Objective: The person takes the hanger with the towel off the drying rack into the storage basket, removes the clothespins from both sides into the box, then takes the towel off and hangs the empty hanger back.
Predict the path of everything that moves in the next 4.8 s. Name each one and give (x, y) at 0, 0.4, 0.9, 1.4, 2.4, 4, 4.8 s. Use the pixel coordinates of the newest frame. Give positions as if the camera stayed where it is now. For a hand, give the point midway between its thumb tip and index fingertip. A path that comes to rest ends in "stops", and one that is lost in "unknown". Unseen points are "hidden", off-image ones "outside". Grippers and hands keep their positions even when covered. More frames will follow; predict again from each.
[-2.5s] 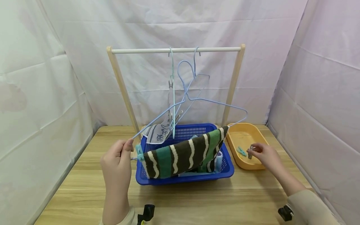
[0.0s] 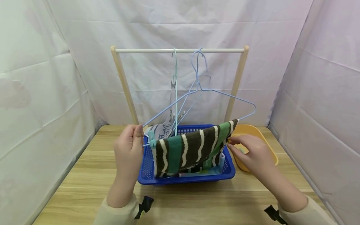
blue wire hanger: (200, 90) (204, 91) (208, 93) (215, 95) (228, 102) (230, 106) (221, 104)
green and brown striped towel: (193, 150) (194, 150) (194, 152) (194, 154) (217, 147) (195, 161) (198, 159)
teal clothespin: (152, 141) (159, 141) (164, 141) (169, 144) (177, 148) (181, 148) (194, 144)
left hand: (141, 131) (147, 132) (153, 134) (158, 137) (169, 141) (171, 142) (162, 142)
right hand: (230, 144) (218, 141) (201, 139) (185, 143) (177, 147) (184, 146) (198, 141)

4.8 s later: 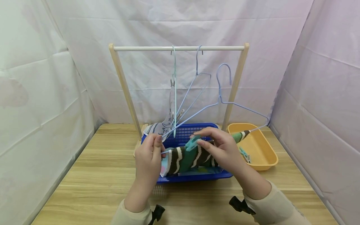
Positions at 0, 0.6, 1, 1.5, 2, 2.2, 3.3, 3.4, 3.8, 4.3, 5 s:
blue wire hanger: (220, 103) (213, 100) (209, 99) (204, 98) (199, 96) (198, 96) (197, 97) stops
green and brown striped towel: (197, 158) (195, 156) (194, 155) (192, 154) (191, 152) stops
teal clothespin: (192, 144) (210, 143) (223, 143) (230, 141) (241, 140) (243, 140) (251, 147) (251, 148) (254, 151) (255, 155) (257, 159)
left hand: (161, 141) (153, 140) (149, 137) (144, 136) (138, 135) (137, 135) (136, 136) (136, 136) (135, 136) stops
right hand: (197, 141) (211, 139) (222, 139) (234, 138) (244, 138) (246, 138) (253, 143) (254, 144) (255, 147) (255, 152) (256, 154)

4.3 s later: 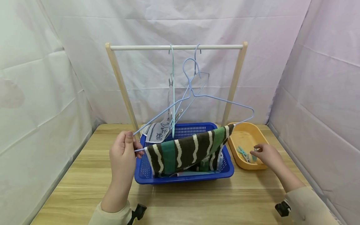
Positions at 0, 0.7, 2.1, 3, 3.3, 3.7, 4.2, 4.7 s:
blue wire hanger: (192, 96) (193, 95) (190, 93) (201, 98) (204, 101) (209, 106) (211, 108) (212, 111)
green and brown striped towel: (187, 152) (187, 152) (187, 152) (191, 155) (191, 157) (191, 160) stops
left hand: (132, 137) (131, 137) (129, 136) (137, 140) (140, 140) (144, 143) (149, 145) (152, 146)
right hand: (254, 151) (255, 154) (232, 142) (206, 148) (197, 150) (193, 151) stops

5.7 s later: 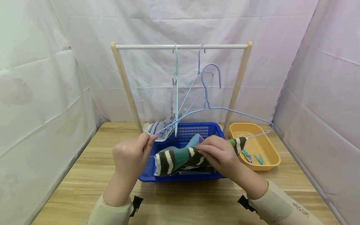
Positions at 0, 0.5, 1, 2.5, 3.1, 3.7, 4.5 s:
blue wire hanger: (207, 108) (201, 106) (194, 103) (177, 92) (170, 89) (168, 88) (158, 78)
green and brown striped towel: (194, 158) (197, 157) (197, 155) (199, 141) (201, 135) (202, 137) (202, 155)
left hand: (150, 143) (146, 142) (140, 137) (129, 136) (124, 135) (123, 134) (117, 133)
right hand: (198, 151) (204, 146) (203, 146) (206, 139) (207, 142) (205, 149) (206, 158)

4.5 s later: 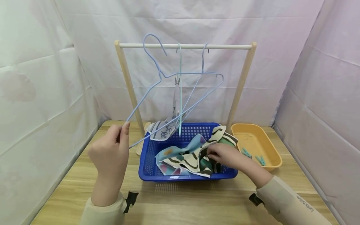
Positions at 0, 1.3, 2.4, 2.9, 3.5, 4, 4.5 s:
blue wire hanger: (162, 77) (188, 72) (204, 61) (213, 62) (216, 66) (218, 75) (214, 73)
left hand: (121, 132) (156, 120) (183, 102) (192, 96) (195, 95) (196, 101) (196, 104)
right hand: (208, 158) (211, 156) (215, 155) (216, 155) (218, 148) stops

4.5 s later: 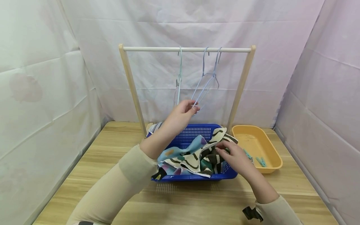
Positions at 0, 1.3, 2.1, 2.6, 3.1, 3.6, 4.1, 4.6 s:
mint green wire hanger: (179, 89) (179, 89) (179, 89) (178, 88) (177, 82) (176, 81) (176, 79) (175, 74)
gray printed towel: (177, 97) (177, 97) (177, 97) (175, 113) stops
left hand: (197, 105) (179, 111) (181, 123) (172, 122) (156, 118) (150, 118) (149, 118) (145, 112)
right hand: (216, 150) (218, 148) (214, 148) (211, 149) (209, 149) (209, 149) (202, 150) (202, 151)

